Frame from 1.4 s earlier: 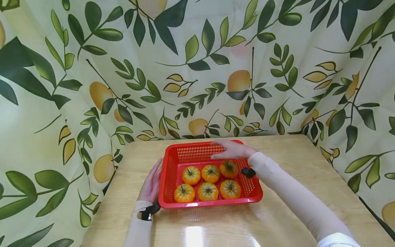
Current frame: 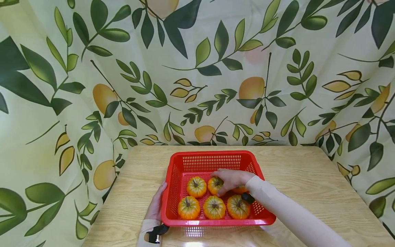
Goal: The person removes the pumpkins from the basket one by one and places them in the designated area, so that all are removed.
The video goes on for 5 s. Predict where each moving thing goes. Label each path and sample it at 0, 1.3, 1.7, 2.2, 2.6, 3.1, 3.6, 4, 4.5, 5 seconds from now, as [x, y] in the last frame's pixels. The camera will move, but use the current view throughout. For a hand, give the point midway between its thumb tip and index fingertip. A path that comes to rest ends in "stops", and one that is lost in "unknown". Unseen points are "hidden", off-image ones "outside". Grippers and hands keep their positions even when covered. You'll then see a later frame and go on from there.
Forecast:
small orange pumpkin: [216, 185] [230, 163] [240, 155] [253, 152] [261, 151] [267, 156] [268, 160] [267, 164] [267, 168] [267, 172]
right hand: [215, 188] [227, 163] [239, 156] [251, 152] [260, 150] [266, 154] [267, 159] [267, 163] [266, 167] [265, 170]

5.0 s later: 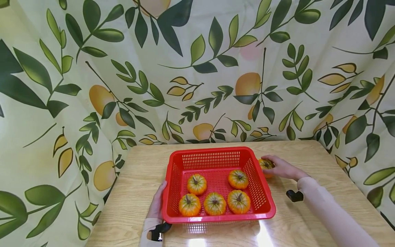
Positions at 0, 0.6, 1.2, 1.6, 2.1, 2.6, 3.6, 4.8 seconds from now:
right hand: [264, 166] [264, 168] [266, 165] [270, 155] [266, 146] [258, 145] [243, 153] [231, 170]

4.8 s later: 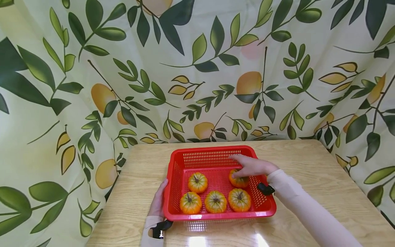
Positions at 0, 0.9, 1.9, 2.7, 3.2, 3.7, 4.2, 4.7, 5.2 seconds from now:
small orange pumpkin: [239, 178] [237, 178] [234, 179] [234, 179] [232, 179] [233, 178] [233, 171] [238, 163] [241, 161]
right hand: [232, 169] [232, 179] [230, 182] [230, 181] [229, 181] [229, 179] [230, 171] [234, 164] [238, 161]

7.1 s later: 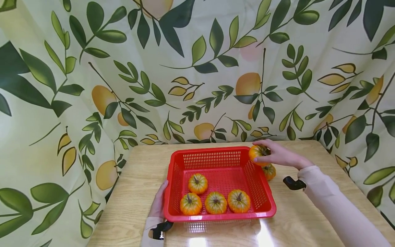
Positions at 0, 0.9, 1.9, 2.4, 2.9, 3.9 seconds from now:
small orange pumpkin: [259, 155] [264, 154] [266, 154] [265, 154] [266, 153] [277, 152]
right hand: [257, 153] [262, 151] [263, 151] [262, 151] [264, 151] [274, 149]

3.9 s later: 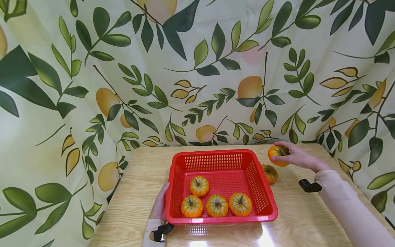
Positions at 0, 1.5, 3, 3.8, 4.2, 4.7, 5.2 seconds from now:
small orange pumpkin: [279, 155] [292, 163] [292, 170] stops
right hand: [276, 152] [288, 159] [289, 166] unknown

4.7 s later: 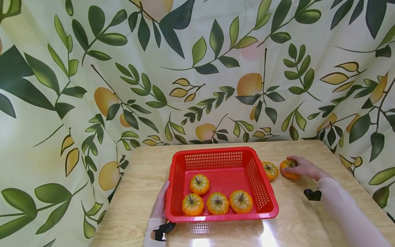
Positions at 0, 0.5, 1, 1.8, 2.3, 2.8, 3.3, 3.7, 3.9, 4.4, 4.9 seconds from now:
right hand: [290, 165] [290, 165] [288, 157] [276, 139] [261, 136] [254, 139] [247, 141] [245, 144] [244, 145] [235, 146] [224, 147]

